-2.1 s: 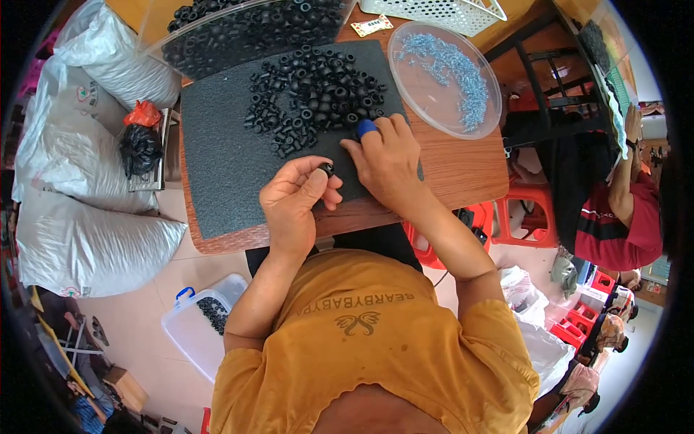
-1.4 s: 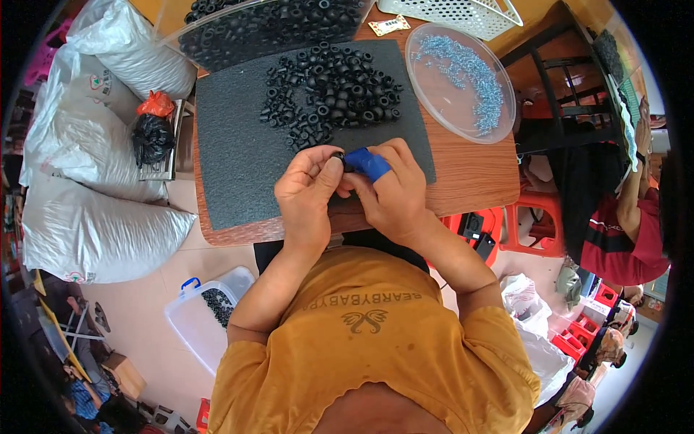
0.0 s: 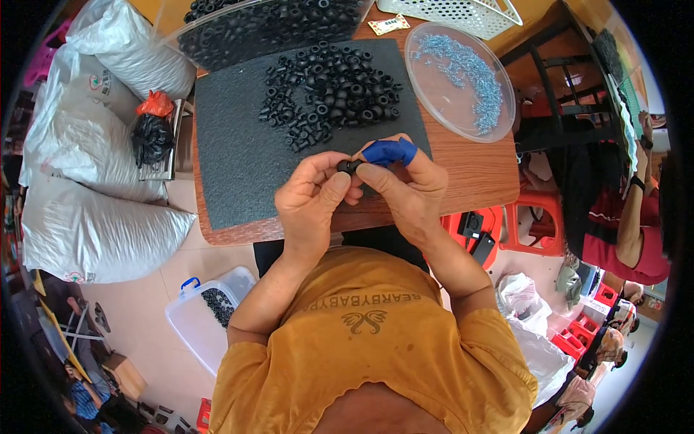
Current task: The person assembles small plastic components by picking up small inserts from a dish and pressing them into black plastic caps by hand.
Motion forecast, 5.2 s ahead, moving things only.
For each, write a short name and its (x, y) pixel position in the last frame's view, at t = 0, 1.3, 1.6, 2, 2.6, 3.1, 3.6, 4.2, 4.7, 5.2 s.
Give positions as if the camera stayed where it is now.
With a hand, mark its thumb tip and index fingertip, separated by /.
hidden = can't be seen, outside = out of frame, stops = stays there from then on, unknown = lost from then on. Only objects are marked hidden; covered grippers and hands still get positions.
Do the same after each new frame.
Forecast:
black plastic cap: (344, 167) (343, 168) (343, 171) (342, 171) (342, 172) (345, 176) (348, 174) hidden hidden (353, 183)
left hand: (345, 174)/(346, 158) (343, 174)/(346, 159) (346, 178)/(344, 160) (344, 179)/(343, 163) (345, 179)/(345, 164) (347, 181)/(350, 165) (347, 178)/(351, 166) (345, 173)/(352, 173) (345, 171)/(349, 170) (340, 173)/(355, 189)
right hand: (362, 169)/(366, 160) (363, 171)/(369, 161) (364, 171)/(367, 161) (359, 174)/(364, 165) (361, 177)/(364, 168) (360, 179)/(365, 169) (362, 181)/(363, 167) (360, 184)/(362, 169) (349, 194)/(366, 186) (354, 192)/(374, 187)

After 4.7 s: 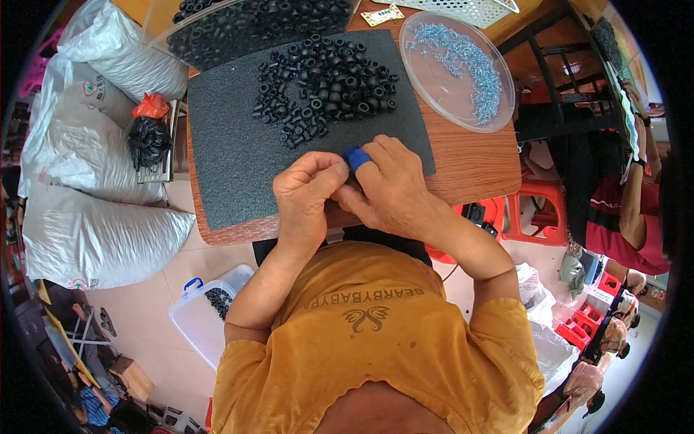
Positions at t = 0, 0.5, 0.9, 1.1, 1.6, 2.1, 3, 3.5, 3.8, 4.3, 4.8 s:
black plastic cap: hidden (350, 178) (400, 93) (423, 54) outside hidden hidden hidden hidden hidden hidden
left hand: (341, 166)/(346, 165) (337, 168)/(353, 184) (341, 172)/(354, 192) (344, 175)/(355, 190) (318, 115)/(315, 96) (315, 109)/(316, 96) (339, 154)/(340, 140) (342, 159)/(337, 149) (331, 149)/(342, 144) (335, 157)/(346, 148) (335, 162)/(343, 152)
right hand: (347, 189)/(364, 181) (352, 187)/(372, 182) (355, 195)/(375, 190) (351, 195)/(377, 191) outside (446, 24)/(463, 27) (442, 104)/(452, 97) (450, 98)/(453, 95) (449, 92)/(452, 89) (358, 150)/(362, 137) (356, 168)/(357, 158)

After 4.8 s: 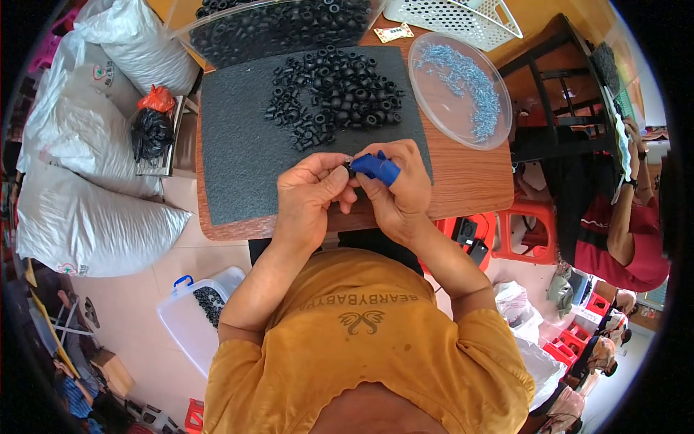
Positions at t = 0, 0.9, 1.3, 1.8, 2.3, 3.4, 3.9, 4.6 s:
black plastic cap: (348, 170) (348, 172) (347, 171) (344, 177) (341, 177) (330, 183) (336, 180) (347, 182)
tiny bluish metal spring: hidden hidden (349, 170) hidden hidden (332, 183) (338, 179) hidden
left hand: (341, 167)/(349, 159) (342, 170)/(351, 162) (341, 169)/(351, 162) (344, 179)/(350, 169) (339, 181)/(346, 169) (326, 188)/(332, 171) (336, 186)/(336, 171) (350, 183)/(344, 168)
right hand: (360, 175)/(363, 165) (364, 182)/(360, 168) (367, 183)/(366, 164) (362, 189)/(357, 175) (361, 184)/(356, 170) (349, 156)/(357, 158) (359, 174)/(362, 161) (359, 174)/(360, 164)

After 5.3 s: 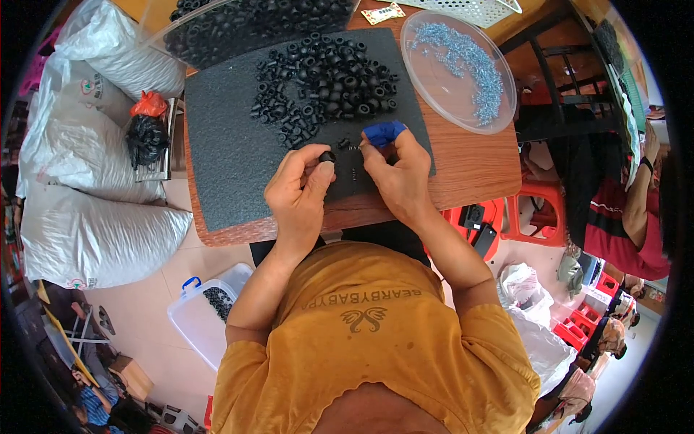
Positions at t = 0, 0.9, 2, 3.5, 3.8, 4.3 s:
black plastic cap: (326, 158) (334, 172) (324, 166) (336, 167) (336, 164) (341, 167)
small black plastic plunger: (343, 143) (343, 143) (336, 163) (343, 162) (345, 162) hidden
left hand: (330, 164)/(325, 148) (337, 177)/(336, 159) (320, 171)/(324, 156) (337, 171)/(339, 157) (335, 167)/(341, 153) (339, 168)/(344, 160)
right hand: (365, 146)/(368, 136) (347, 164)/(353, 151) (345, 170)/(347, 159) (348, 166)/(351, 159) (352, 169)/(354, 156) (354, 171)/(353, 159)

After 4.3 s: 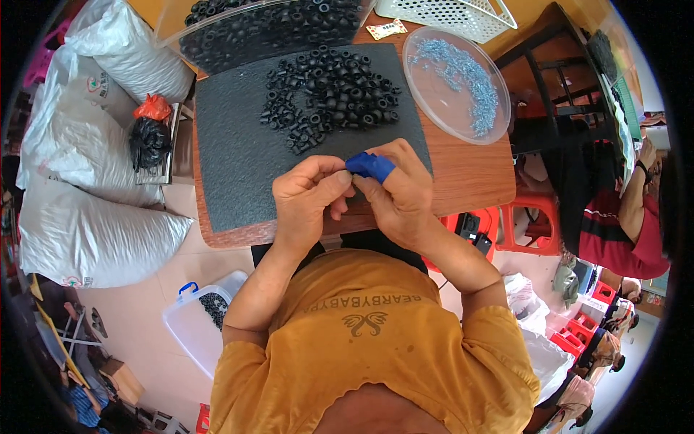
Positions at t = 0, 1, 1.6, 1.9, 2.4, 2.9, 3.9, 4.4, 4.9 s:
black plastic cap: (345, 173) (354, 178) (354, 185) (357, 187) (363, 185) (368, 184) (452, 12) hidden hidden
left hand: (344, 174)/(348, 167) (340, 169)/(351, 169) (346, 182)/(358, 182) (353, 186)/(359, 183) (365, 189)/(370, 188) (361, 182)/(371, 184) (322, 172)/(327, 161) (316, 172)/(315, 157) (310, 158)/(308, 146)
right hand: (357, 177)/(358, 165) (353, 185)/(374, 184) (352, 193)/(374, 190) (357, 198)/(381, 194) (366, 200)/(388, 196) (364, 196)/(390, 192) (428, 16)/(451, 28) (441, 4)/(448, 6) (359, 198)/(365, 193)

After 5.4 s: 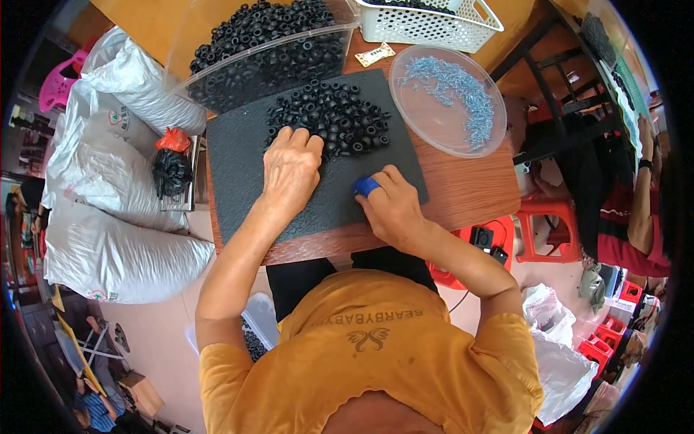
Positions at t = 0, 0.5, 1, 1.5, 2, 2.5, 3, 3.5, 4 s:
black plastic cap: hidden hidden (333, 193) (339, 195) (336, 201) (341, 204) (325, 206) (309, 204) (327, 201)
tiny bluish metal spring: (354, 193) (356, 188) (339, 189) hidden hidden hidden (327, 205) (309, 204) hidden
left hand: (309, 155)/(313, 153) (320, 170)/(319, 151) (333, 198)/(334, 180) (334, 197)/(337, 181) (332, 201)/(333, 187) (339, 206)/(340, 191) (322, 208)/(324, 194) (303, 206)/(309, 194) (320, 202)/(327, 190)
right hand: (363, 200)/(369, 198) (362, 195)/(368, 188) (342, 196)/(346, 185) (350, 190)/(352, 179) (345, 202)/(349, 192) (345, 195)/(350, 198) (342, 187)/(354, 189) (335, 186)/(337, 180) (344, 201)/(345, 193)

